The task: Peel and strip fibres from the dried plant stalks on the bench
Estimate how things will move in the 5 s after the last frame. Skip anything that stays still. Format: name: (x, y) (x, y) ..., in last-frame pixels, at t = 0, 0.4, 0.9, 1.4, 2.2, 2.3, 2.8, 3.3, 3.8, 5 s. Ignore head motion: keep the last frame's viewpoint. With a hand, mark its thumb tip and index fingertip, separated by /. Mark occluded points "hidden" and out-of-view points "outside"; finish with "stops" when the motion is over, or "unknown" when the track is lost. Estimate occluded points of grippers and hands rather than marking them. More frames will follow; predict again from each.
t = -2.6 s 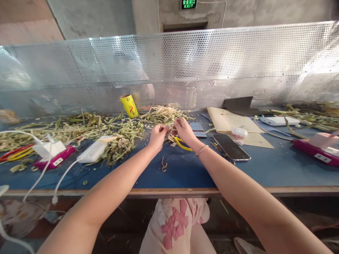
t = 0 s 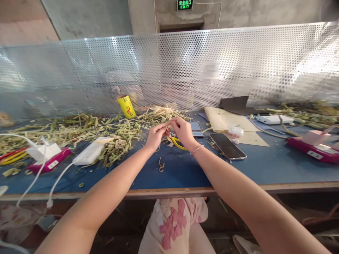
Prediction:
left hand: (167, 127)/(170, 125) (172, 132)/(172, 125) (170, 131)/(172, 125) (168, 129)/(166, 120) (167, 124)/(169, 127) (167, 125)/(169, 128) (161, 125)/(162, 128) (161, 123)/(160, 127) (161, 123)/(160, 126) (161, 121)/(158, 125)
right hand: (171, 123)/(169, 123) (172, 121)/(171, 123) (172, 122)/(171, 123) (173, 120)/(172, 123) (176, 119)/(175, 121) (175, 119)/(174, 121) (170, 123)/(170, 125) (169, 121)/(169, 127) (169, 121)/(173, 126) (177, 117)/(181, 122)

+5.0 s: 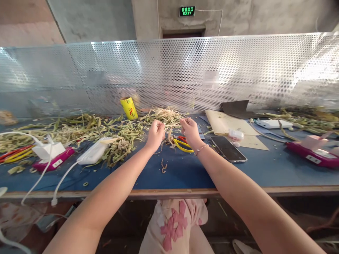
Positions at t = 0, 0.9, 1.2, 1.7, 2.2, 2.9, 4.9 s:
small dried plant stalk with trailing fibres: (170, 131) (168, 133) (169, 133) (165, 131) (165, 129) (164, 129) (159, 134)
left hand: (164, 123)/(161, 127) (168, 126)/(165, 129) (169, 126)/(166, 131) (160, 124)/(161, 129) (165, 123)/(163, 128) (164, 126)/(162, 131) (159, 119)/(157, 126)
right hand: (180, 119)/(183, 124) (174, 125)/(178, 131) (173, 125)/(177, 130) (169, 127)/(173, 132) (169, 128)/(171, 132) (167, 129)/(170, 134) (168, 128)/(169, 131)

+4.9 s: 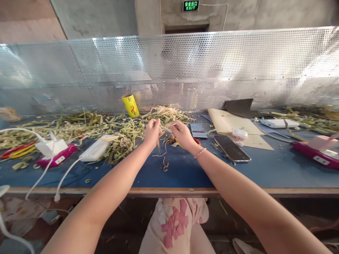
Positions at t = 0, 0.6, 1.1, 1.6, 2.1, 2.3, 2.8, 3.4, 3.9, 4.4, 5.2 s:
small dried plant stalk with trailing fibres: (160, 132) (172, 129) (174, 133) (173, 132) (170, 130) (170, 129) (172, 129) stops
left hand: (161, 117)/(159, 124) (173, 130)/(173, 125) (173, 123)/(174, 125) (172, 128)/(169, 130) (167, 124)/(166, 125) (170, 126)/(168, 126) (171, 128)/(172, 127) (171, 126)/(170, 127) (169, 125)/(169, 128) (171, 128)/(170, 130) (175, 130)/(172, 131)
right hand: (170, 125)/(171, 129) (175, 120)/(178, 126) (174, 122)/(176, 126) (176, 120)/(174, 123) (172, 130)/(167, 123) (171, 128)/(169, 122) (173, 125)/(173, 127) (175, 120)/(175, 125) (175, 120)/(176, 122) (172, 124)/(173, 125) (172, 125)/(173, 127)

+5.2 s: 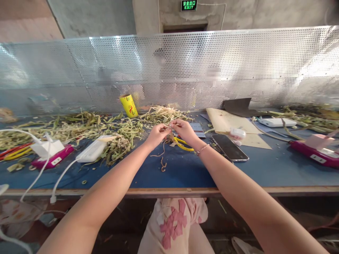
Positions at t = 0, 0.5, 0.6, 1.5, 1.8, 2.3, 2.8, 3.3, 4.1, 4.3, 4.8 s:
left hand: (172, 130)/(170, 131) (171, 124)/(167, 133) (171, 124)/(167, 134) (170, 123)/(167, 132) (171, 123)/(167, 132) (171, 124)/(167, 131) (168, 128)/(168, 127) (172, 125)/(166, 125) (170, 125)/(167, 125) (170, 126)/(166, 125) (170, 127)/(169, 123)

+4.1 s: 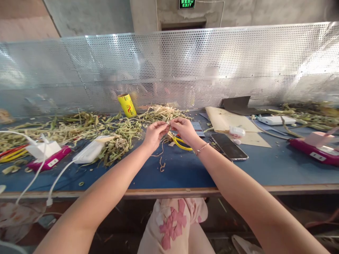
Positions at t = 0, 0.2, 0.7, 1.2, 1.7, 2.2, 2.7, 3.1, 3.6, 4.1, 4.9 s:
left hand: (169, 125)/(165, 124) (169, 125)/(164, 124) (168, 127)/(167, 123) (168, 125)/(167, 124) (166, 125)/(164, 124) (166, 126)/(164, 125) (166, 127)/(165, 125) (168, 127)/(166, 126) (171, 130)/(170, 127) stops
right hand: (169, 123)/(170, 124) (168, 124)/(170, 125) (169, 123)/(171, 123) (169, 122)/(171, 123) (167, 126)/(168, 120) (168, 126)/(169, 121) (167, 124)/(168, 125) (168, 123)/(171, 125) (171, 122)/(173, 125) (174, 122)/(172, 124) (175, 117)/(176, 121)

